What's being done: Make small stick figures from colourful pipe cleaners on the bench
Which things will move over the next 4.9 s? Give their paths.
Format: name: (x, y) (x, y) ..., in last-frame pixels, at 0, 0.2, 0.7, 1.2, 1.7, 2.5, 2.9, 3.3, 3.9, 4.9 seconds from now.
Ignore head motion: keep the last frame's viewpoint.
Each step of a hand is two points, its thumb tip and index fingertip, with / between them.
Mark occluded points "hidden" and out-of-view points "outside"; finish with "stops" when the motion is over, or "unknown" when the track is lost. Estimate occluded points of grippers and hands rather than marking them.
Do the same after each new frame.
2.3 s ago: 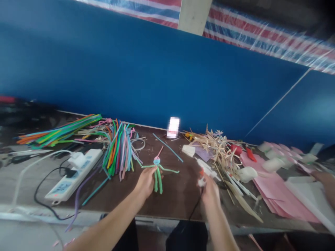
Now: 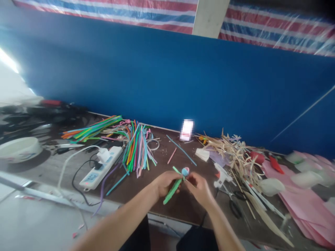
left hand: (183, 176)/(183, 179) (182, 182)/(182, 182) (180, 174)/(178, 177) (179, 169)/(178, 173) (181, 176)/(181, 178) (180, 170)/(179, 174) (181, 174)/(180, 177) (182, 177)/(180, 181) (181, 170)/(179, 176) (180, 175)/(177, 180)
right hand: (185, 180)/(185, 182) (184, 184)/(185, 190) (185, 176)/(183, 178) (184, 177)/(180, 176) (183, 177)/(185, 183) (184, 177)/(180, 178) (184, 179)/(186, 183) (186, 178)/(187, 184) (183, 177)/(181, 177) (184, 179)/(184, 182)

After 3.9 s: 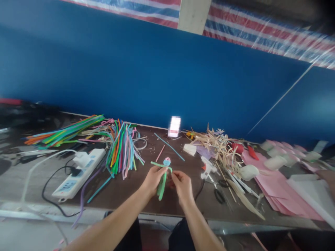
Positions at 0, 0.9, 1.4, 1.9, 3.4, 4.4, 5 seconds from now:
green pipe cleaner stick figure with blue and pink head: (165, 173) (163, 176) (162, 173) (163, 174) (161, 173) (162, 176) (162, 180)
left hand: (168, 167)/(166, 172) (167, 172)/(165, 177) (166, 169)/(161, 175) (166, 168)/(166, 170) (164, 169)/(167, 172) (166, 171)/(163, 175) (167, 178)/(165, 180)
right hand: (171, 173)/(169, 173) (172, 175)/(172, 178) (173, 176)/(168, 174) (172, 176)/(168, 173) (166, 179)/(164, 188) (167, 176)/(167, 181) (169, 180)/(168, 183)

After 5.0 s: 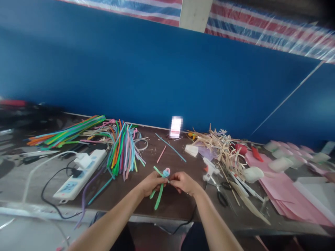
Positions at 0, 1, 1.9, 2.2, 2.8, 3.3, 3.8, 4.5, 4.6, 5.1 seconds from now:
green pipe cleaner stick figure with blue and pink head: (163, 182) (160, 177) (161, 176) (159, 176) (161, 178) (158, 176) (161, 178) stops
left hand: (168, 180)/(166, 182) (164, 171)/(162, 177) (166, 170)/(163, 176) (163, 170)/(161, 176) (169, 172)/(166, 176) (164, 170)/(164, 173) (167, 174)/(165, 177) (164, 171)/(163, 174) (165, 173)/(163, 175) (168, 175)/(168, 179)
right hand: (170, 182)/(169, 185) (167, 177)/(165, 179) (172, 180)/(167, 176) (169, 176)/(165, 175) (174, 173)/(172, 174) (169, 176)/(167, 181) (175, 172)/(173, 176) (173, 175)/(171, 178) (174, 173)/(172, 175) (174, 174)/(176, 184)

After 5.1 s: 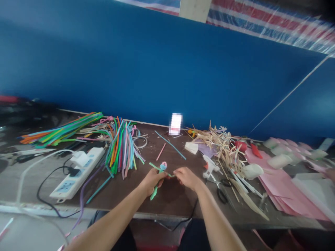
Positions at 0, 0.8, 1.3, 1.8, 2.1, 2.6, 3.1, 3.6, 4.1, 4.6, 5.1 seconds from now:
right hand: (174, 172)/(176, 181) (171, 174)/(170, 178) (172, 175)/(170, 178) (167, 176)/(169, 179) (173, 176)/(170, 177) (173, 177)/(168, 178) (176, 172)/(173, 174) (173, 178)/(167, 175) (175, 176)/(170, 175) (177, 175)/(173, 174) (174, 181)/(168, 179)

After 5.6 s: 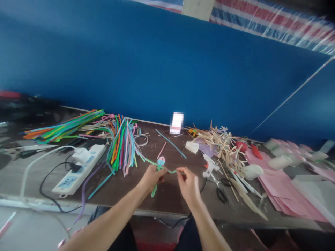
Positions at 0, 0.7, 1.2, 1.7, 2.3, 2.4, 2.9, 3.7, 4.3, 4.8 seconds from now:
green pipe cleaner stick figure with blue and pink head: (159, 172) (158, 174) (162, 176) (166, 173) (168, 174) (167, 175) (165, 176) (163, 177) (161, 177) (160, 175)
right hand: (179, 172)/(175, 171) (176, 176)/(172, 175) (174, 174)/(174, 176) (183, 168)/(177, 169) (166, 178)/(167, 182) (167, 179)/(167, 182) (178, 173)/(177, 177) (176, 176)/(175, 177) (173, 175)/(173, 176) (177, 174)/(175, 174)

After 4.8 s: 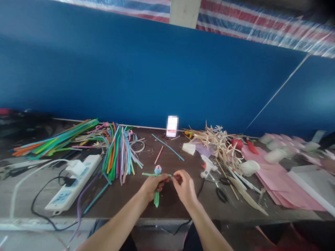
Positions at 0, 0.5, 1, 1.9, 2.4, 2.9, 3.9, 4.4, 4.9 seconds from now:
right hand: (174, 178)/(173, 178) (172, 176)/(169, 180) (171, 177)/(171, 179) (176, 172)/(173, 178) (173, 179)/(171, 181) (172, 178)/(170, 185) (172, 179)/(172, 175) (173, 178)/(172, 176) (173, 176)/(174, 182)

